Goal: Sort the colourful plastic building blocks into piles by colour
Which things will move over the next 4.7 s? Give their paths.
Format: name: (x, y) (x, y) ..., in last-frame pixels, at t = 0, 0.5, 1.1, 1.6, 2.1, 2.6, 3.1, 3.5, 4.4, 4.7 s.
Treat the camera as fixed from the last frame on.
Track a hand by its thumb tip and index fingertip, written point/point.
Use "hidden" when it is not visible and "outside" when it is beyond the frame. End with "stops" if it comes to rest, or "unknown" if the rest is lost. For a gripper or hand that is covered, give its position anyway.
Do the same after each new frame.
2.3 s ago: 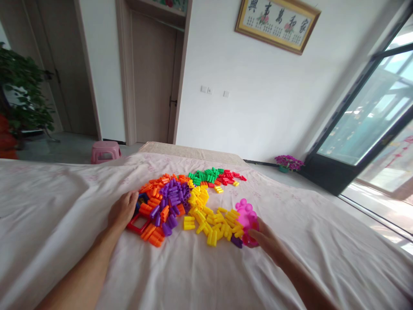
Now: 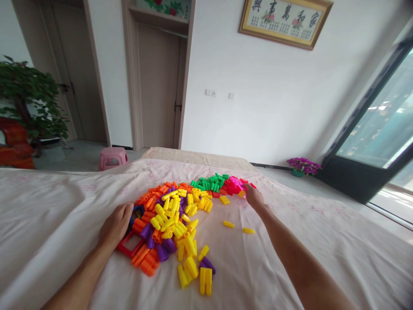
pink paw-shaped plastic scoop: (237, 183) (212, 199) (263, 184) (238, 179) (220, 180) (226, 174) (219, 172) (203, 173) (168, 181) (198, 173)
left hand: (131, 206)/(134, 206) (130, 207)/(134, 206) (131, 207)/(134, 206) (131, 207)/(134, 205) (132, 206)/(135, 205) (131, 206)/(134, 205) (132, 205)/(137, 204) (132, 205)/(137, 204) (128, 203)/(133, 197) (127, 204)/(133, 197)
right hand: (248, 191)/(243, 186) (226, 203)/(221, 197) (269, 194)/(269, 187) (246, 184)/(242, 179) (232, 186)/(225, 180) (233, 182)/(231, 176) (226, 176)/(222, 173) (213, 176)/(208, 173) (186, 189)/(178, 181) (211, 180)/(207, 174)

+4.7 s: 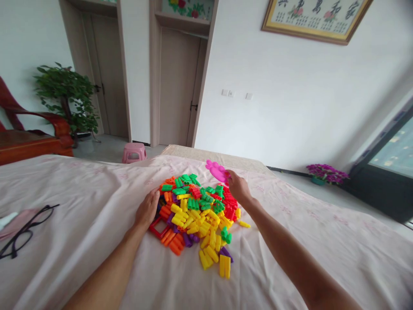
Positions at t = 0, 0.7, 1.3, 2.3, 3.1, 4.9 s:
pink paw-shaped plastic scoop: (217, 171) (216, 185) (190, 178) (276, 218) (215, 203) (200, 175)
heap of colourful plastic building blocks: (197, 215) (195, 213) (187, 221) (191, 226) (185, 220) (176, 220)
left hand: (157, 193)/(160, 188) (158, 193)/(161, 189) (151, 190)/(155, 184) (190, 207)/(194, 198) (181, 208)/(189, 196) (142, 191)/(142, 184)
right hand: (230, 179)/(226, 173) (227, 194)/(223, 190) (199, 193)/(194, 187) (281, 227)/(281, 222) (215, 218)/(215, 217) (205, 176)/(203, 175)

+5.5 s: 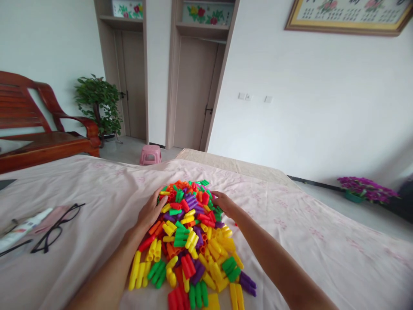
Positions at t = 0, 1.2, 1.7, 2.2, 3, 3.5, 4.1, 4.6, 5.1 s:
pink paw-shaped plastic scoop: hidden (255, 218) (227, 215) (214, 203) (233, 204) (245, 242) (234, 236) (214, 194) (239, 218)
heap of colourful plastic building blocks: (188, 237) (192, 242) (197, 246) (196, 243) (195, 241) (197, 242) (201, 237) (195, 224) (189, 217)
left hand: (165, 197)/(164, 189) (160, 229)/(163, 209) (170, 273)/(170, 223) (183, 237)/(181, 210) (179, 227)/(180, 204) outside/(183, 256) (206, 262)/(212, 235) (193, 206)/(195, 193) outside/(230, 272)
right hand: (210, 202)/(206, 195) (264, 228)/(262, 221) (232, 230)/(230, 227) (215, 222)/(210, 215) (244, 216)/(242, 208) (255, 254)/(252, 247) (232, 253)/(229, 247) (215, 210)/(216, 206) (249, 230)/(249, 224)

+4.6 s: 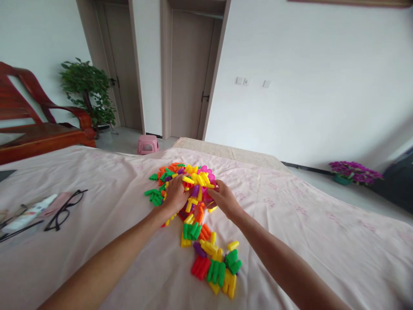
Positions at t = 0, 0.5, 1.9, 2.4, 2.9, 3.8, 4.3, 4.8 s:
pink paw-shaped plastic scoop: (207, 177) (231, 197) (216, 177) (219, 186) (208, 178) (222, 175) (208, 171) (204, 169)
heap of colourful plastic building blocks: (190, 202) (184, 197) (188, 201) (189, 202) (188, 207) stops
left hand: (189, 188)/(190, 177) (209, 277)/(219, 238) (176, 179)/(178, 170) unknown
right hand: (208, 191)/(209, 187) (239, 207)/(239, 202) (223, 187)/(223, 182) (224, 191)/(226, 190) (207, 186)/(205, 186) (226, 178)/(225, 178) (213, 179)/(212, 177) (210, 179)/(204, 175)

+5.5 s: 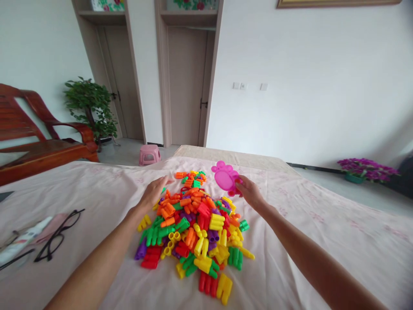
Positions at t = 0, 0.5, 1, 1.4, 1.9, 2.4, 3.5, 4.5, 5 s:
pink paw-shaped plastic scoop: (225, 177) (212, 169) (189, 178) (184, 172) (190, 171) (251, 207) (218, 189) (242, 245) (228, 220)
left hand: (166, 178)/(173, 183) (164, 189)/(167, 186) unknown
right hand: (236, 184)/(233, 179) (220, 172)/(217, 167) (201, 176)/(195, 175) (194, 172)/(190, 171) (199, 176)/(195, 174) (262, 213)/(259, 209) (229, 197)/(225, 195) (241, 250)/(239, 251) (225, 222)/(223, 220)

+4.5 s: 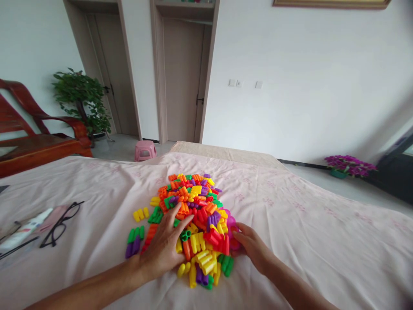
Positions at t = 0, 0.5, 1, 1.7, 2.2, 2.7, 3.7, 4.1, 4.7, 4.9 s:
pink paw-shaped plastic scoop: (231, 228) (220, 208) (216, 179) (216, 195) (206, 177) (232, 190) (222, 215) (212, 188) (233, 239) (239, 277)
heap of colourful plastic building blocks: (192, 222) (192, 221) (188, 219) (190, 217) (189, 215) (189, 218) (184, 207) (184, 203) stops
left hand: (186, 250)/(192, 216) (187, 210)/(192, 196) (171, 195)/(171, 179) (180, 208)/(179, 186) (187, 189)/(189, 176) (176, 202)/(177, 187) (200, 239)/(213, 227) (186, 195)/(193, 185) (159, 247)/(155, 210) (165, 264)/(160, 220)
right hand: (230, 231)/(228, 233) (216, 209)/(215, 208) (226, 189)/(224, 184) (217, 200)/(216, 196) (210, 190)/(207, 187) (240, 198)/(238, 195) (221, 223)/(219, 221) (217, 198)/(216, 195) (248, 234)/(247, 241) (247, 250)/(247, 266)

